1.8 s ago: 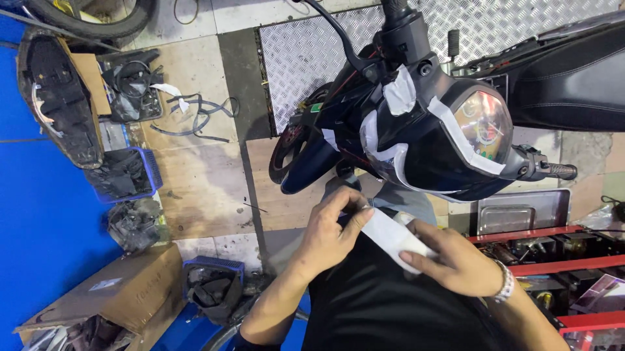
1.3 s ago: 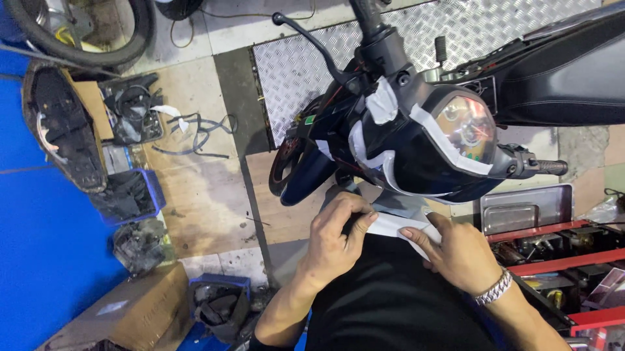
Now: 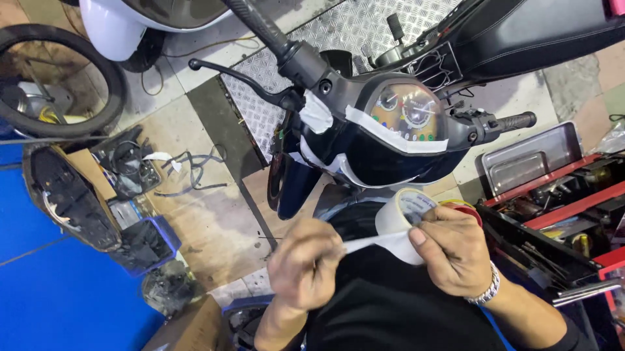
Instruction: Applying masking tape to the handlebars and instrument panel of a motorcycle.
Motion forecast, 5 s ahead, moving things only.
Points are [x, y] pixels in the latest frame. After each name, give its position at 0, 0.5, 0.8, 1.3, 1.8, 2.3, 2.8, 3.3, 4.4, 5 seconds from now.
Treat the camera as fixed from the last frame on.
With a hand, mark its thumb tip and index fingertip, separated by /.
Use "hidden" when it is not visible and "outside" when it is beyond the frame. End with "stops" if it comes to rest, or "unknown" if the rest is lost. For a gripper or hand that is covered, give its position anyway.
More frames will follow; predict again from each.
wide masking tape roll: [406, 220] [519, 121] [488, 85] [432, 85] [431, 82] [460, 31] [434, 44] [405, 42] [410, 21] [363, 17]
left hand: [343, 241]/[335, 240] [362, 143]/[352, 133] [385, 96]/[383, 79] [352, 92]/[352, 43] [350, 87]/[353, 56] [359, 98]/[346, 97] [385, 121]/[368, 122] [383, 121]/[370, 129] [394, 110]/[362, 104] [339, 119]/[330, 122]
right hand: [415, 231]/[417, 250] [483, 153]/[510, 103] [427, 121]/[460, 66] [386, 114]/[414, 98] [383, 112]/[409, 97] [422, 83]/[433, 61] [415, 90]/[431, 73] [398, 87]/[407, 73] [411, 70]/[412, 48] [365, 63]/[365, 40]

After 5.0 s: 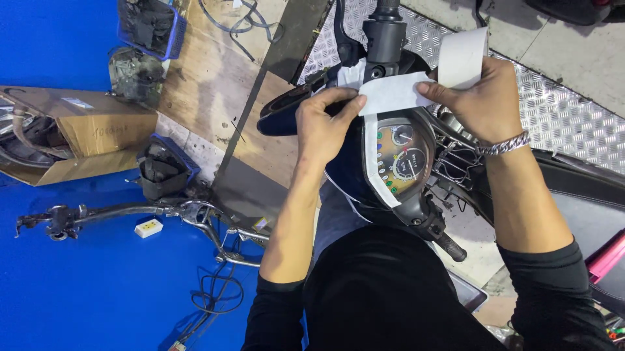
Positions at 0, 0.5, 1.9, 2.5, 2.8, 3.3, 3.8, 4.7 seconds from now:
wide masking tape roll: [462, 59] [461, 61] [479, 47] [464, 46] [465, 46] [464, 48] [464, 49] [455, 55]
left hand: [362, 102]/[355, 96] [368, 104]/[360, 103] [350, 105]/[326, 70] [368, 98]/[355, 100] [372, 95]/[357, 97] [359, 91]/[330, 73] [356, 90]/[333, 73] [359, 108]/[335, 67]
right hand: [424, 91]/[444, 77] [425, 92]/[443, 77] [441, 82]/[459, 68] [428, 83]/[450, 71] [428, 80]/[449, 68] [427, 82]/[448, 68] [430, 82]/[450, 69] [425, 93]/[444, 68]

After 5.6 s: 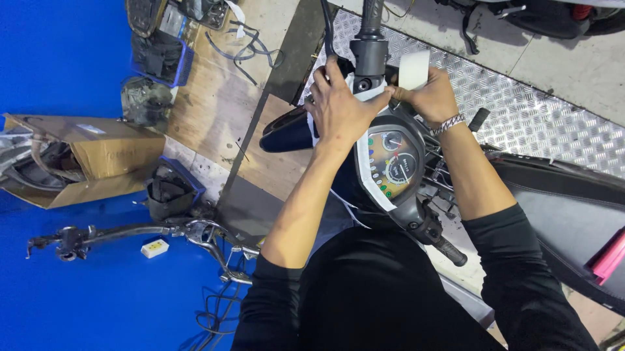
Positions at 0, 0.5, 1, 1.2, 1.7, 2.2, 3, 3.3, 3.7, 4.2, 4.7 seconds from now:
wide masking tape roll: [413, 71] [461, 104] [455, 159] [454, 170] [448, 186] [451, 194] [426, 226] [448, 218] [435, 235] [427, 223] [421, 214]
left hand: [391, 92]/[332, 56] [387, 93]/[373, 25] [441, 176]/[446, 168] [438, 192]/[436, 185] [437, 204]/[433, 201] [432, 209]/[426, 204] [403, 208]/[399, 208] [400, 184]/[396, 183] [390, 145]/[392, 128] [378, 123]/[385, 113] [381, 105]/[404, 79]
right hand: [391, 94]/[400, 79] [433, 132]/[446, 104] [425, 192]/[434, 183] [429, 200]/[430, 190] [424, 222]/[428, 208] [429, 220]/[429, 206] [424, 260]/[427, 256] [426, 232]/[449, 224] [416, 230]/[426, 215] [406, 203]/[430, 207] [407, 187]/[422, 199]

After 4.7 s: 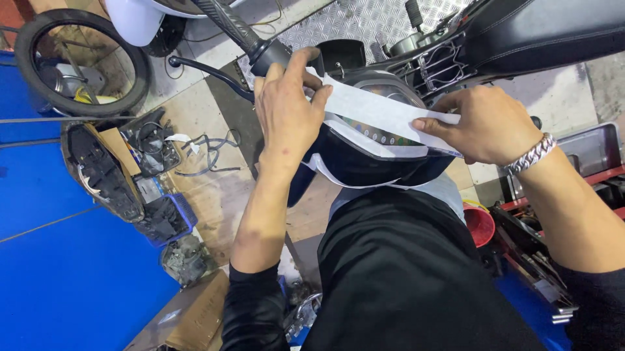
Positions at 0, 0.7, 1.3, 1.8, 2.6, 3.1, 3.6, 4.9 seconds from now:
wide masking tape roll: [455, 132] [455, 130] [453, 142] [471, 146] [471, 155] [472, 155] [444, 144] [486, 157]
left hand: [324, 90]/[318, 53] [331, 99]/[324, 69] [358, 136]/[342, 89] [354, 133]/[342, 91] [360, 135]/[352, 92] [398, 150]/[393, 108] [417, 160]/[422, 134] [423, 162]/[438, 128]
right hand: [418, 125]/[441, 119] [413, 126]/[442, 119] [416, 135]/[436, 123] [438, 144]/[466, 127] [429, 139]/[464, 133] [425, 141]/[462, 140] [435, 139]/[446, 135] [469, 145]/[475, 146]

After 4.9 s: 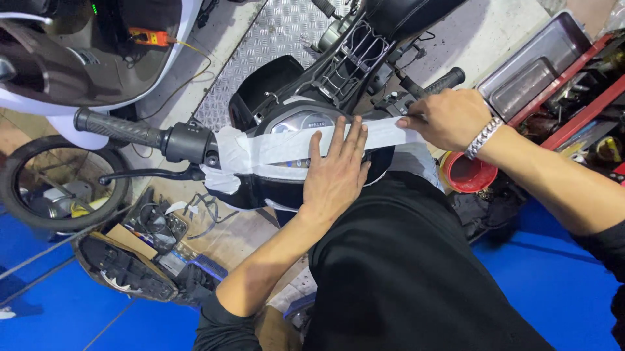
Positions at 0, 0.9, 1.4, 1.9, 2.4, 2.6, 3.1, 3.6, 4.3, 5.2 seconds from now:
wide masking tape roll: [428, 127] [418, 126] [447, 113] [482, 96] [491, 107] [489, 107] [472, 104] [471, 102] [469, 144] [449, 137]
left hand: [369, 160]/[365, 125] [372, 159]/[383, 125] [386, 154]/[391, 119] [397, 164]/[394, 119] [385, 134]/[379, 110] [381, 139]/[379, 109] [377, 145]/[374, 112] [363, 138]/[372, 108] [464, 158]/[461, 157] [346, 174]/[342, 177]
right hand: [405, 123]/[415, 120] [404, 120]/[411, 121] [406, 122]/[410, 125] [452, 107]/[454, 105] [486, 98]/[496, 108] [491, 97]/[500, 103] [477, 98]/[480, 97] [483, 93]/[482, 93] [491, 169]/[452, 150] [428, 159]/[414, 147]

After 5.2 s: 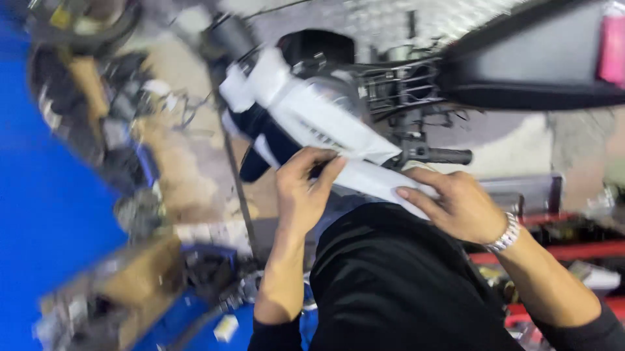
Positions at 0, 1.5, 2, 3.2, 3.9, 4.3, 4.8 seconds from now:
wide masking tape roll: [426, 195] [540, 68] stops
narrow masking tape roll: hidden [589, 74] [439, 166] [404, 184] [394, 184] stops
left hand: [344, 159]/[338, 159] [593, 94]/[574, 55] [279, 139]/[271, 132] [284, 106]/[280, 102] [285, 105]/[279, 103] stops
right hand: [406, 194]/[402, 179] [582, 116]/[592, 96] [428, 174]/[419, 150] [390, 169]/[405, 184] [382, 172]/[397, 182] stops

